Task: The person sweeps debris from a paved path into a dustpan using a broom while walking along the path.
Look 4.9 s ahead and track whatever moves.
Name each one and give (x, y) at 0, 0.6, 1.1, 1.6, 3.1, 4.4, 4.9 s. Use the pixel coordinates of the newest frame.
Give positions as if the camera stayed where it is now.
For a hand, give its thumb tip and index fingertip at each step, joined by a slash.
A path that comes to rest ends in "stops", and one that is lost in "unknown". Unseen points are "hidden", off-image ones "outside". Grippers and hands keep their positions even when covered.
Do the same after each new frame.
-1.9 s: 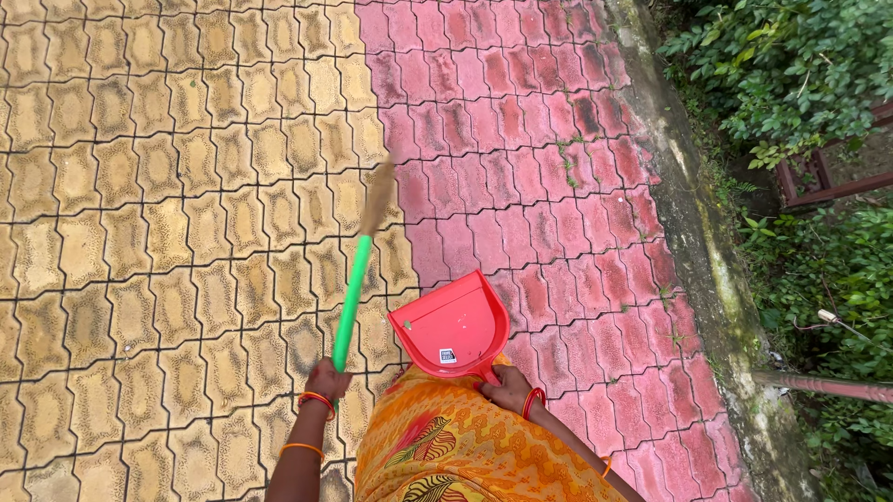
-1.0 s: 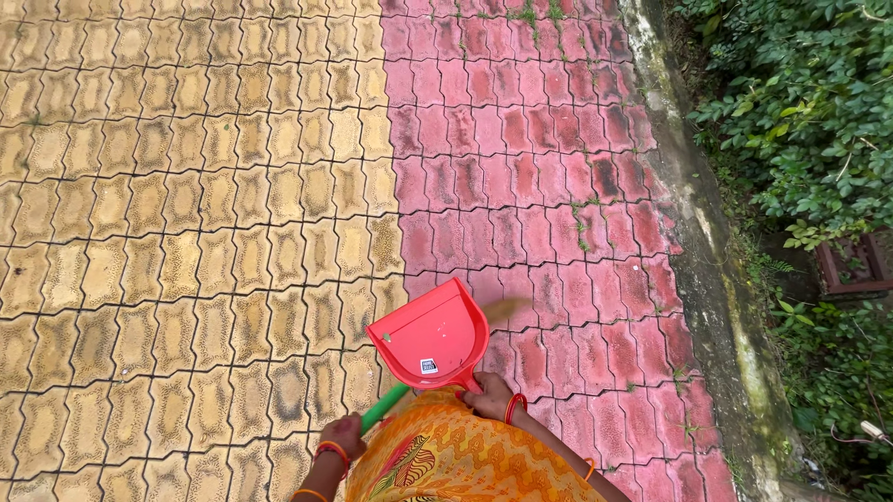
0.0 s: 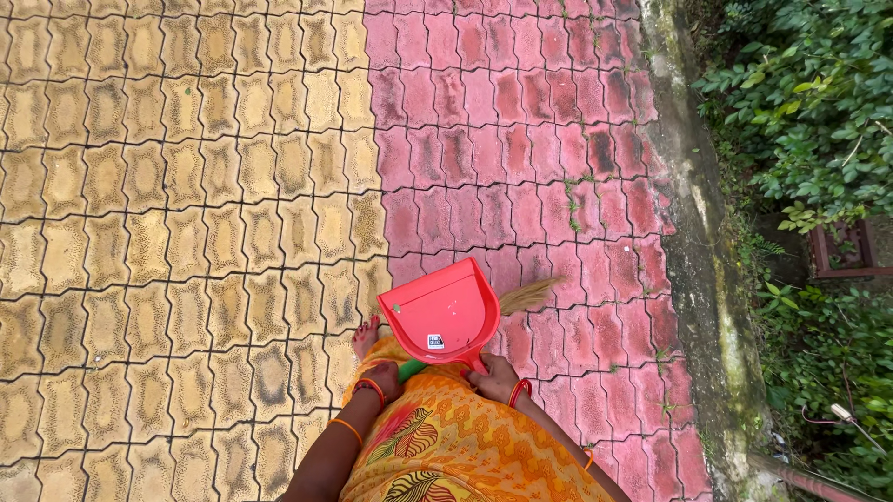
grass broom with green handle: (414, 367) (256, 217) (352, 317) (265, 147) (315, 118) (338, 101) (347, 77)
red plastic dustpan: (442, 314) (407, 291) (385, 269) (396, 226) (451, 169) (380, 122) (368, 105)
left hand: (409, 381)/(399, 363) (303, 298)/(295, 307) (341, 340)/(334, 325) (289, 243)/(282, 251) (344, 185)/(333, 196) (316, 179)/(309, 176) (296, 164)/(289, 158)
right hand: (465, 372)/(466, 361) (425, 346)/(433, 347) (402, 324)/(411, 324) (416, 279)/(424, 281) (465, 216)/(468, 220) (395, 165)/(406, 171) (384, 148)/(393, 155)

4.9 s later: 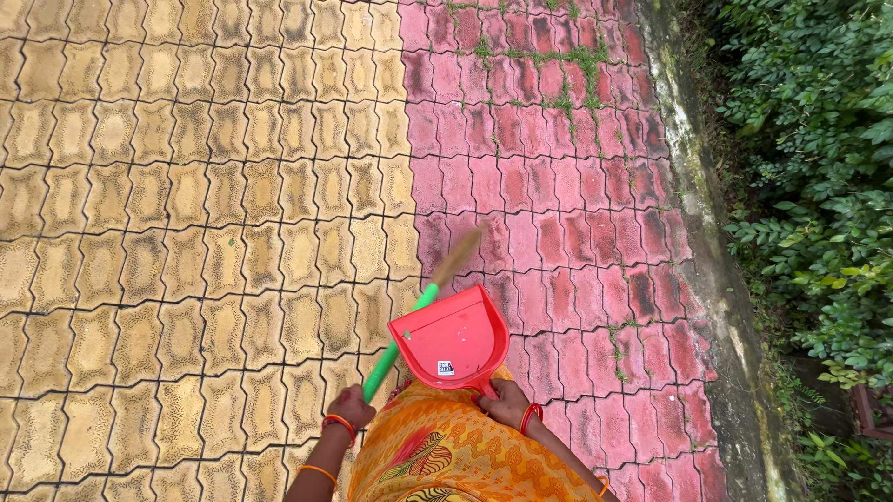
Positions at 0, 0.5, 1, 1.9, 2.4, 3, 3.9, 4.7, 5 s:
grass broom with green handle: (426, 297) (349, 262) (475, 329) (460, 285) (451, 204) (399, 196) (290, 139) (419, 123) (370, 123)
red plastic dustpan: (452, 339) (457, 292) (482, 270) (505, 250) (488, 241) (460, 231) (436, 202) (452, 140) (470, 139)
left hand: (376, 404)/(365, 389) (375, 338)/(363, 340) (470, 352)/(453, 340) (462, 316)/(448, 306) (422, 299)/(409, 291) (397, 277)/(383, 271) (331, 210)/(317, 217) (391, 213)/(380, 211) (393, 190)/(378, 192)
right hand: (473, 396)/(480, 397) (484, 345)/(489, 343) (513, 320)/(511, 313) (529, 300)/(529, 300) (513, 287)/(513, 289) (482, 275)/(488, 279) (456, 245)/(461, 250) (479, 180)/(483, 184) (498, 175)/(498, 180)

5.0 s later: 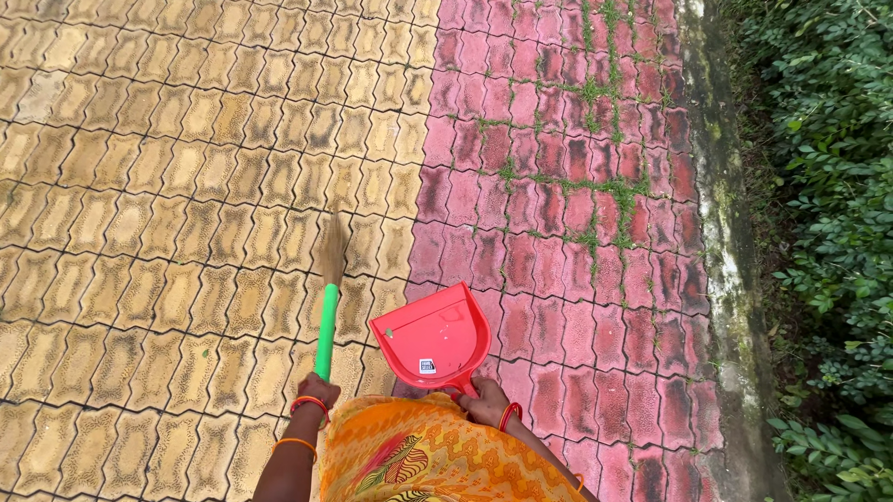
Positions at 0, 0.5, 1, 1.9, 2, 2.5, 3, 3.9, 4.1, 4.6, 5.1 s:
grass broom with green handle: (331, 301) (414, 379) (298, 235) (368, 234) (324, 206) (328, 196) (372, 236) (357, 179) (358, 105) (284, 67) (331, 129)
red plastic dustpan: (434, 339) (428, 323) (420, 314) (381, 270) (382, 265) (393, 209) (411, 185) (391, 134) (396, 121) (390, 122) (374, 111)
left hand: (336, 386)/(323, 382) (402, 393)/(395, 384) (302, 334)/(283, 333) (295, 320)/(290, 308) (282, 300)/(273, 294) (325, 264)/(317, 265) (349, 270)/(341, 259) (330, 198)/(328, 189) (295, 174)/(287, 163) (297, 127)/(291, 137) (304, 151)/(302, 144)
right hand: (454, 396)/(458, 393) (454, 383)/(456, 375) (436, 369)/(443, 369) (393, 321)/(404, 325) (393, 315)/(402, 317) (412, 254)/(421, 257) (436, 227)/(442, 231) (407, 173)/(415, 177) (401, 158)/(410, 166) (389, 152)/(410, 161) (379, 143)/(387, 152)

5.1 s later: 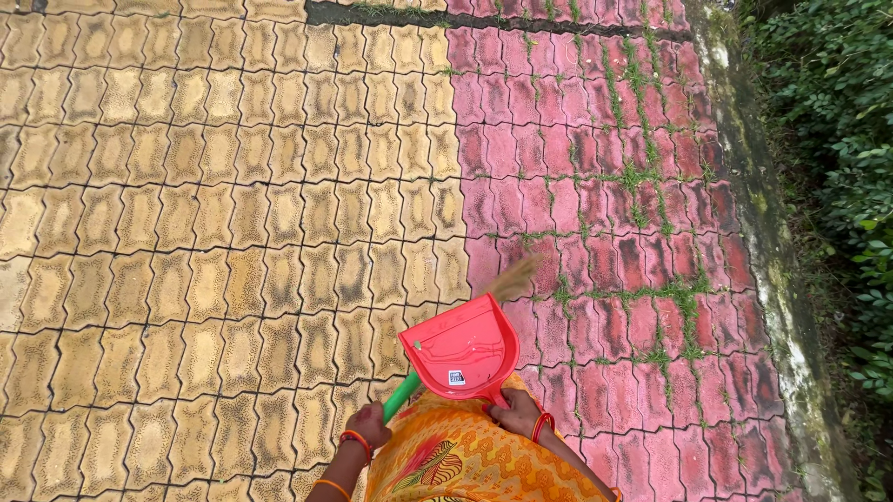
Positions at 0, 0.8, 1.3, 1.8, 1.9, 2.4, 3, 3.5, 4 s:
grass broom with green handle: (414, 378) (473, 248) (444, 214) (449, 202) (460, 246) (378, 136) (456, 153) (394, 93) (475, 106)
red plastic dustpan: (462, 349) (493, 283) (507, 268) (515, 232) (507, 223) (495, 197) (474, 181) (474, 154) (510, 133)
left hand: (393, 424)/(385, 407) (466, 348)/(451, 337) (433, 322)/(418, 317) (446, 279)/(431, 273) (454, 278)/(440, 267) (376, 227)/(363, 225) (421, 224)/(413, 218) (389, 177)/(376, 178) (470, 173)/(460, 173)
right hand: (483, 405)/(490, 405) (518, 333)/(523, 333) (533, 316)/(535, 318) (533, 277)/(542, 275) (528, 271)/(534, 276) (511, 241)/(515, 245) (490, 222)/(497, 228) (493, 195)/(498, 200) (528, 170)/(532, 178)

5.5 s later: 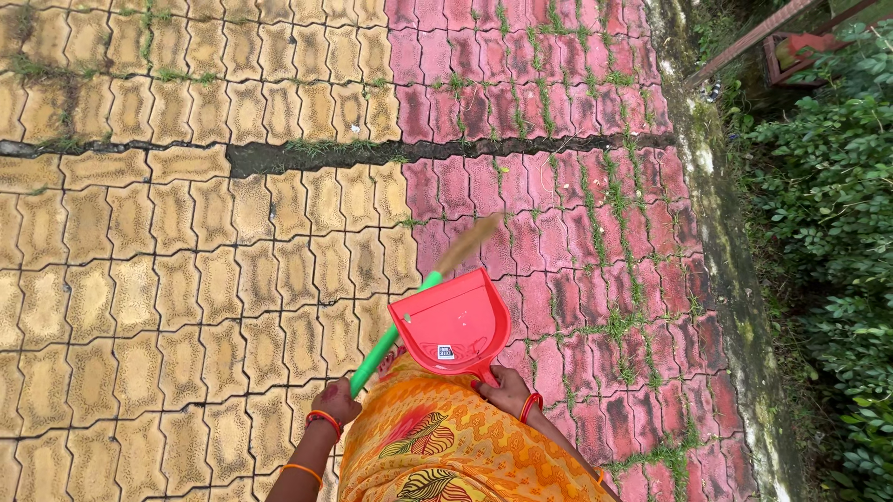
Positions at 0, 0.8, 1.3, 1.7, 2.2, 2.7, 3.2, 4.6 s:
grass broom with green handle: (427, 283) (422, 317) (360, 171) (398, 162) (424, 132) (341, 101) (413, 108) (338, 4)
red plastic dustpan: (452, 323) (453, 267) (472, 220) (481, 201) (455, 172) (455, 157) (440, 142) (458, 69)
left hand: (363, 399)/(349, 384) (416, 344)/(406, 333) (374, 280)/(355, 282) (405, 245)/(396, 247) (382, 229)/(368, 220) (356, 177)/(348, 182) (366, 193)/(359, 185) (363, 93)/(353, 98)
right hand: (472, 382)/(482, 384) (477, 323)/(484, 326) (502, 268)/(513, 270) (507, 249)/(516, 252) (481, 218)/(486, 219) (471, 200)/(478, 208) (457, 184)/(464, 191) (487, 106)/(489, 112)

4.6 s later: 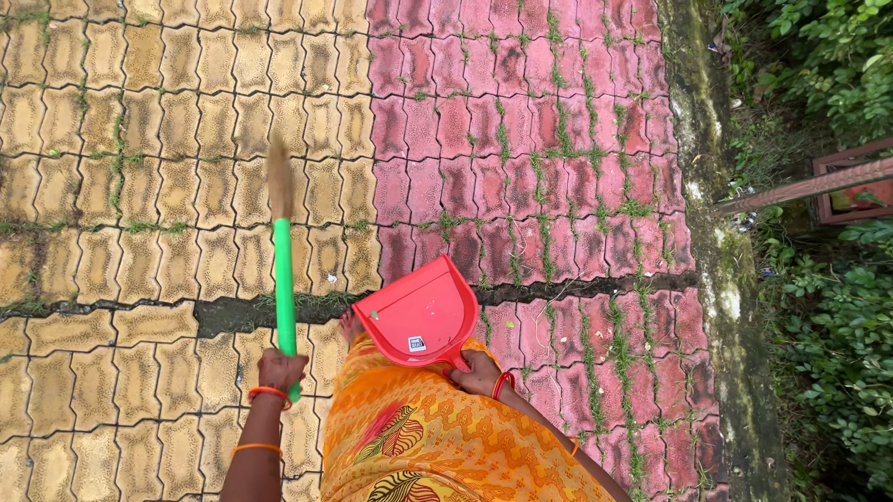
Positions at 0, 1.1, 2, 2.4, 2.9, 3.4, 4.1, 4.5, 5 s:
grass broom with green handle: (283, 247) (222, 165) (326, 111) (386, 179) (361, 89) (348, 84) (283, 16) (314, 37) (326, 21)
red plastic dustpan: (420, 314) (396, 257) (425, 135) (429, 129) (441, 120) (453, 70) (359, 27) (378, 44) outside
left hand: (305, 356)/(296, 358) (261, 251)/(255, 260) (331, 217)/(316, 216) (377, 209)/(368, 183) (335, 191)/(322, 190) (354, 162)/(346, 168) (284, 112)/(274, 120) (301, 119)/(292, 124) (272, 116)/(262, 111)
right hand: (448, 371)/(452, 367) (403, 312)/(409, 315) (448, 199)/(450, 199) (455, 190)/(452, 188) (456, 183)/(458, 184) (459, 129)/(460, 135) (381, 82)/(381, 89) (393, 96)/(391, 104) (412, 34)/(422, 37)

